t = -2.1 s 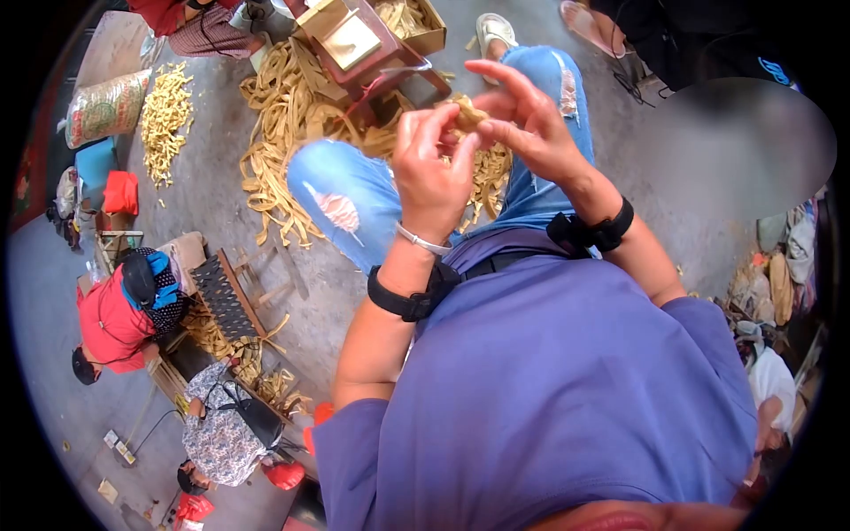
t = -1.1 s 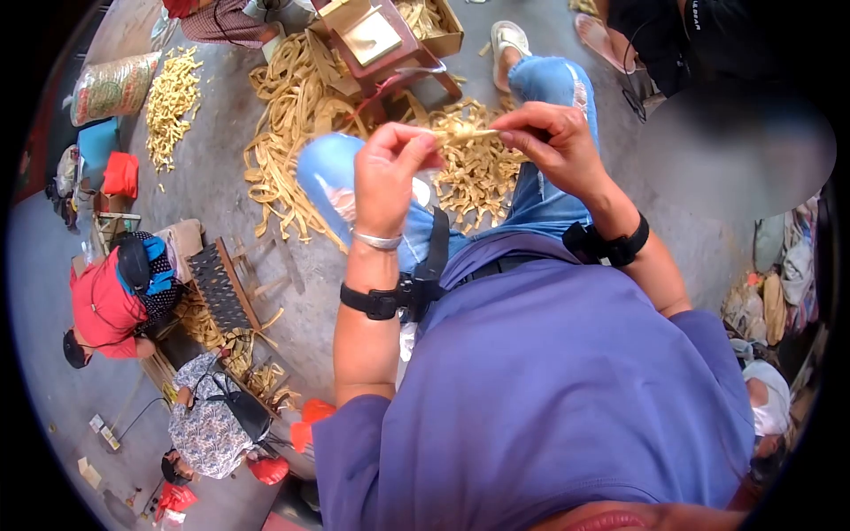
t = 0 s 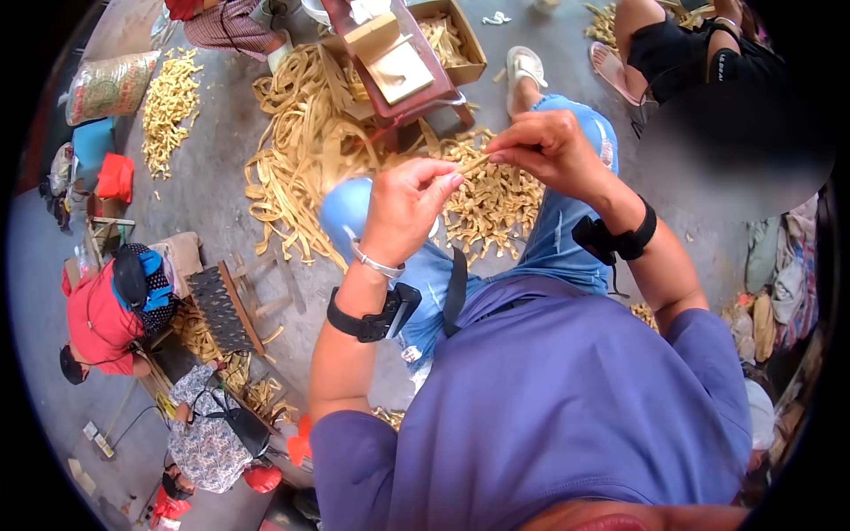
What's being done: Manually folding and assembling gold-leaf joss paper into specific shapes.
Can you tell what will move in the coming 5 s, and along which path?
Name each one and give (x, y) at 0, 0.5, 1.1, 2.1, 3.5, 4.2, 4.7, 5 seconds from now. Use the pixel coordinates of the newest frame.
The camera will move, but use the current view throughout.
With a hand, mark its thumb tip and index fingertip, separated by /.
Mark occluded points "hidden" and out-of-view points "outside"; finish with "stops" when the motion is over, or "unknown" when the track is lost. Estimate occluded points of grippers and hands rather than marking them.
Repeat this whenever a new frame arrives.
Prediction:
folded golden-yellow paper strip: (471, 163) (395, 56) (462, 35) (525, 195) (521, 219) (498, 232) (492, 250) (500, 238)
left hand: (455, 179)/(455, 176) (378, 66)/(382, 80) (430, 106)/(437, 121) (528, 213)/(523, 215) (527, 238)/(509, 216) (489, 243)/(482, 215) (523, 265)/(515, 240) (477, 228)/(490, 230)
right hand: (497, 159)/(497, 149) (412, 41)/(410, 35) (470, 24)/(451, 28) (530, 194)/(532, 196) (534, 241)/(509, 212) (538, 230)/(541, 221) (530, 247)/(528, 233) (520, 241)/(523, 223)

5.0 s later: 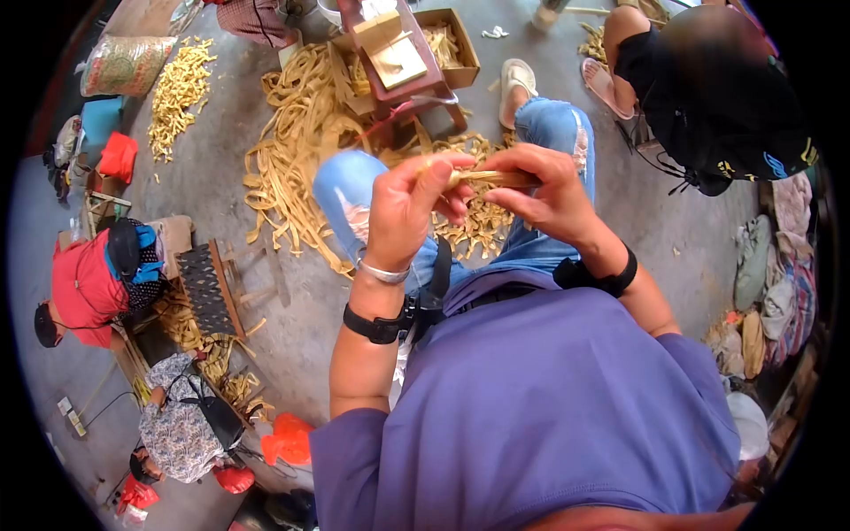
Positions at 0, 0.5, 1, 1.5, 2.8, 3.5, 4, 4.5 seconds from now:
folded golden-yellow paper strip: (471, 177) (447, 178) (450, 158) (433, 123) (453, 83) (505, 166) (498, 173) (504, 188)
left hand: (449, 161)/(462, 170) (416, 140)/(425, 174) (453, 169)/(439, 150) (432, 133)/(422, 136) (438, 87)/(459, 89) (508, 176)/(496, 179) (499, 180)/(495, 174) (488, 184)/(480, 182)
right hand: (490, 182)/(493, 167) (475, 197)/(484, 191) (466, 165)/(464, 163) (454, 127)/(453, 112) (487, 86)/(474, 86) (513, 150)/(512, 145) (507, 153)/(508, 155) (517, 195)/(505, 189)

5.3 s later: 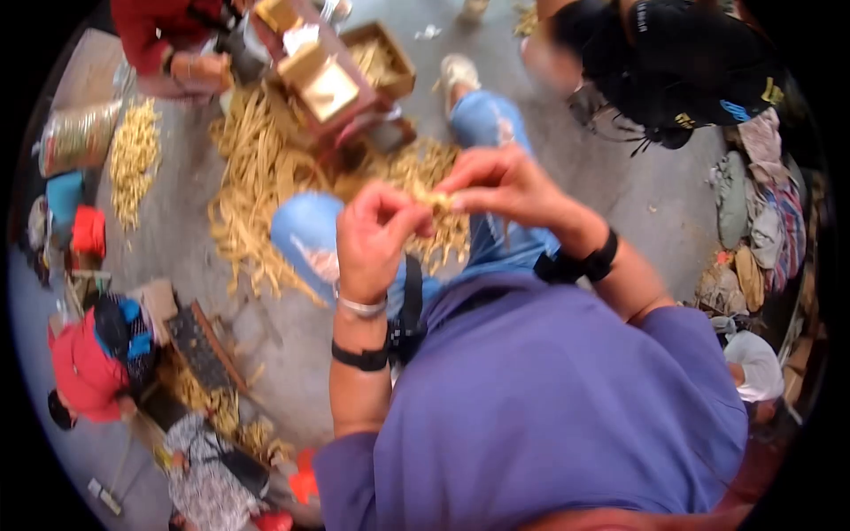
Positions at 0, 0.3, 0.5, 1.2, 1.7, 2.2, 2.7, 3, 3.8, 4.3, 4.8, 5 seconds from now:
folded golden-yellow paper strip: (436, 200) (419, 200) (410, 199) (414, 221) (402, 225) (393, 209) hidden hidden (397, 200) (373, 176) (344, 113) (335, 136)
left hand: (422, 207)/(411, 212) (389, 216)/(380, 215) (404, 217)/(396, 198) (393, 211)/(416, 210) (348, 194)/(385, 207) (399, 209)/(428, 212) (445, 209)/(442, 208) (457, 226)/(454, 223) (369, 179)/(396, 190) (374, 187)/(361, 151) (325, 140)/(325, 131) (327, 142)/(342, 134)
right hand: (454, 204)/(441, 192) (460, 194)/(454, 189) (449, 190)/(443, 186) (432, 225)/(442, 217) (441, 236)/(443, 238) (436, 183)/(424, 167) (425, 201)/(440, 195) (446, 208)/(473, 206) (418, 200)/(419, 186) (382, 175)/(390, 176) (372, 122)/(365, 115) (389, 145)/(381, 130)

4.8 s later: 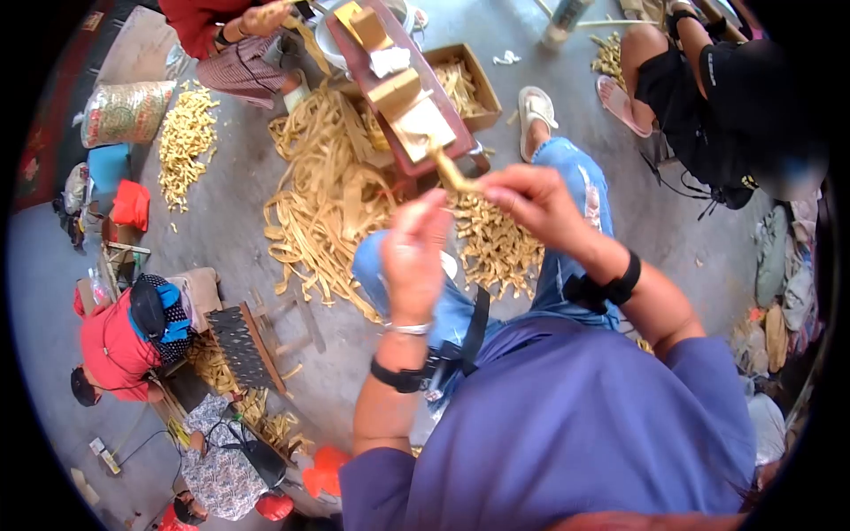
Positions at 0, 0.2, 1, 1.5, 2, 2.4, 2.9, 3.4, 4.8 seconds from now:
folded golden-yellow paper strip: (458, 179) (449, 206) (530, 284) (517, 272) (534, 253) (552, 283) (548, 289) hidden (502, 233)
left hand: (435, 207)/(434, 194) (442, 215)/(456, 206) (495, 281)/(508, 249) (522, 290)/(502, 264) (533, 284)/(542, 267) (543, 291)/(557, 279) (533, 295)/(537, 283) (530, 290)/(527, 278) (476, 234)/(482, 230)
right hand: (488, 197)/(480, 185) (503, 226)/(497, 208) (584, 267)/(566, 227) (543, 257)/(530, 245) (542, 239)/(540, 226) (551, 280)/(547, 269) (566, 308)/(561, 268) (562, 291)/(570, 262) (528, 233)/(526, 222)

